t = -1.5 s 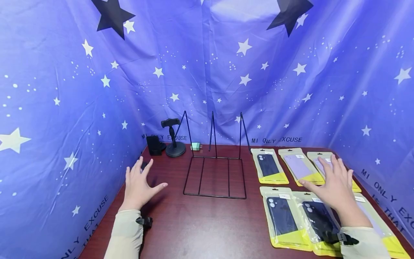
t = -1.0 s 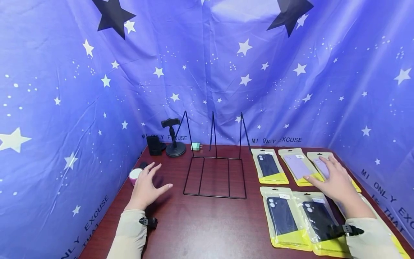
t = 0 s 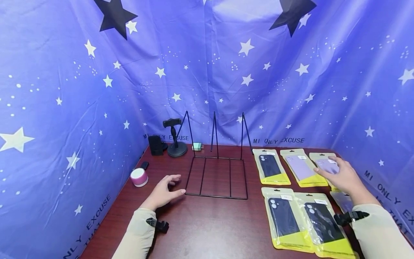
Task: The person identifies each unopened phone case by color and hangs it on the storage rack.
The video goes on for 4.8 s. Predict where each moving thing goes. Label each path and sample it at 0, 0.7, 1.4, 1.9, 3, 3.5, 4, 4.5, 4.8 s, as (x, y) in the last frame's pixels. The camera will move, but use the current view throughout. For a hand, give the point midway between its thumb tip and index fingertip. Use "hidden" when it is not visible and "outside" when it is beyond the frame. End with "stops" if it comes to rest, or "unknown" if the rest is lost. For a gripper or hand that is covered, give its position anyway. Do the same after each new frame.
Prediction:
purple phone case in yellow pouch: (332, 169) (332, 169) (332, 169) (332, 169) (331, 169) (332, 168) (337, 161) (337, 147) (328, 143)
right hand: (330, 162) (334, 161) (338, 161) (339, 166) (343, 173) (342, 169) (350, 158) (349, 142) (342, 139)

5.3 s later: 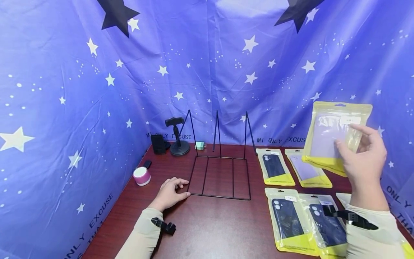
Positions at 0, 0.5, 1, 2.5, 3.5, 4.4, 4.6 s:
purple phone case in yellow pouch: (334, 137) (331, 138) (328, 138) (287, 159) (237, 181) (217, 182) (217, 180)
right hand: (350, 133) (341, 136) (339, 140) (298, 157) (245, 177) (225, 175) (224, 174)

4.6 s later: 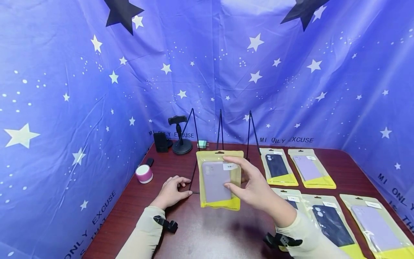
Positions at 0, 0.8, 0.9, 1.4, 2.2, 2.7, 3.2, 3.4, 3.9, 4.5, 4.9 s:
purple phone case in yellow pouch: (220, 180) (219, 176) (218, 176) (218, 168) (219, 148) (218, 139) (221, 134) stops
right hand: (228, 173) (226, 170) (226, 169) (225, 160) (226, 140) (226, 131) (228, 125) (228, 126) (228, 127) (241, 136) (267, 143)

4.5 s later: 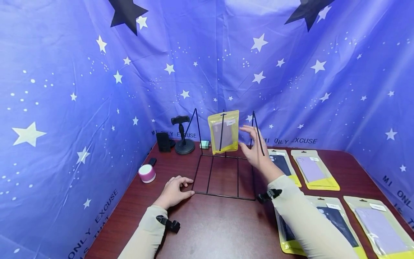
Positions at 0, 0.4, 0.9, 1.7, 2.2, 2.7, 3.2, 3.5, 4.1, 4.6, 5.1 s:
right hand: (244, 136) (270, 143) (321, 140) (350, 145) (344, 153) (341, 155) (332, 163) (330, 166) (329, 171) (327, 177) (329, 181)

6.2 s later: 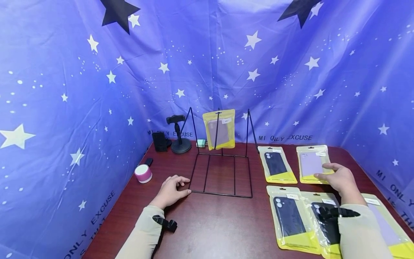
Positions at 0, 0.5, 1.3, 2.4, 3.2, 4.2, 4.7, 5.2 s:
purple phone case in yellow pouch: (314, 164) (319, 159) (324, 143) (339, 129) (331, 128) (302, 139) (276, 151) (249, 168)
right hand: (327, 172) (326, 167) (327, 149) (340, 137) (335, 135) (315, 141) (284, 152) (258, 164)

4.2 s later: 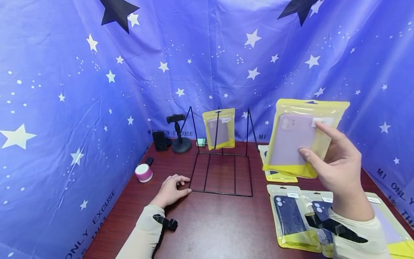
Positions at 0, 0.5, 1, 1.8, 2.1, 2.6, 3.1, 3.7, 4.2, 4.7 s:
purple phone case in yellow pouch: (302, 137) (276, 150) (249, 167) (223, 182) (220, 180) (217, 175) (216, 169) (215, 156) (217, 144) (217, 137)
right hand: (315, 139) (284, 151) (258, 163) (230, 176) (228, 173) (226, 169) (223, 162) (222, 149) (223, 137) (225, 130)

